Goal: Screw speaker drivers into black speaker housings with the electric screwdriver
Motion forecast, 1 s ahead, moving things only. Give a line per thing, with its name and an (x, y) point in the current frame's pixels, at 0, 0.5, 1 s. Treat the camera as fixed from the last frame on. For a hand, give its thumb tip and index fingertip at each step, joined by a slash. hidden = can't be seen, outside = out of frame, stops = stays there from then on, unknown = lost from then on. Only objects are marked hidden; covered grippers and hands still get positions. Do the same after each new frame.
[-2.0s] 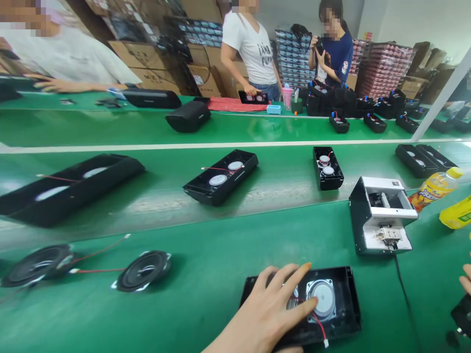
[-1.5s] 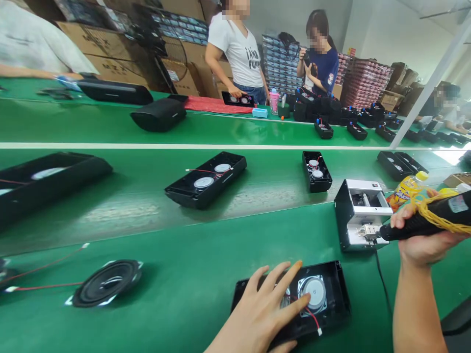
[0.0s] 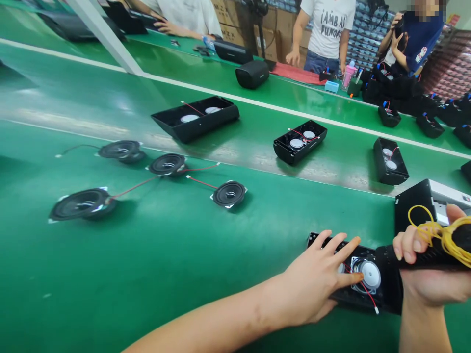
black electric screwdriver with yellow cord: (434, 250) (428, 240) (422, 240)
right hand: outside/(445, 208) outside/(420, 202) (445, 247)/(401, 215)

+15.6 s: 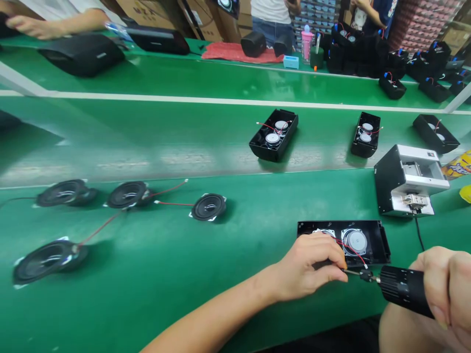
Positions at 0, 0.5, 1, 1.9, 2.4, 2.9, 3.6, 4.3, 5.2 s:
black electric screwdriver with yellow cord: (434, 292) (432, 297) (413, 254) (379, 195) (376, 195) (414, 199) outside outside outside
left hand: (353, 283)/(344, 279) (354, 281)/(347, 279) (332, 259)/(330, 238) (325, 254)/(331, 234) (326, 254)/(330, 234) (323, 251)/(330, 233) (322, 248)/(327, 243) (307, 240)/(319, 220) (316, 245)/(323, 221)
right hand: outside outside outside (387, 210)/(360, 179) (381, 212)/(356, 208) unknown

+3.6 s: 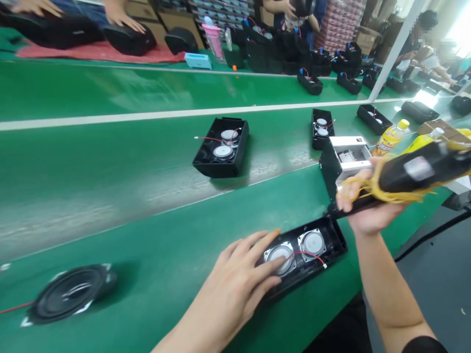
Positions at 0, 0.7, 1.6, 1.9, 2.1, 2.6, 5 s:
black electric screwdriver with yellow cord: (390, 182) (415, 155) (411, 172) (413, 167) (414, 174) (417, 172) (264, 226)
left hand: (277, 272)/(285, 262) (257, 271)/(268, 241) (272, 270)/(275, 240) (276, 267)/(278, 239) (276, 267)/(278, 239) (276, 266)/(278, 238) (292, 272)/(276, 247)
right hand: (412, 193)/(366, 167) (431, 161)/(394, 147) (437, 176)/(404, 158) (441, 170)/(407, 154) (435, 172)/(403, 159) (452, 180)/(411, 157) (292, 225)/(251, 195)

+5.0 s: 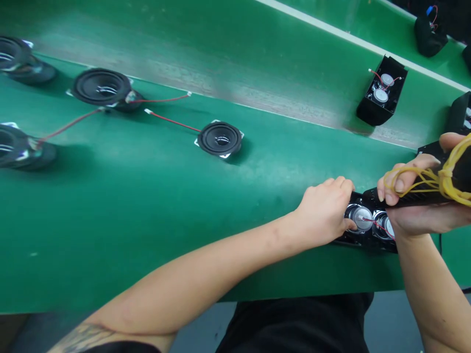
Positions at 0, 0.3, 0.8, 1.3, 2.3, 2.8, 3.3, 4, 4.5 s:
black electric screwdriver with yellow cord: (438, 183) (430, 183) (424, 179) outside outside outside outside outside hidden
left hand: (351, 227)/(347, 199) (352, 227)/(348, 199) (351, 225)/(348, 197) (345, 223)/(348, 198) (398, 252)/(386, 247) (380, 214)/(385, 223) (356, 247)/(383, 221) (364, 246)/(385, 222) (368, 249)/(388, 222)
right hand: outside/(443, 143) outside/(437, 133) outside/(396, 161) unknown

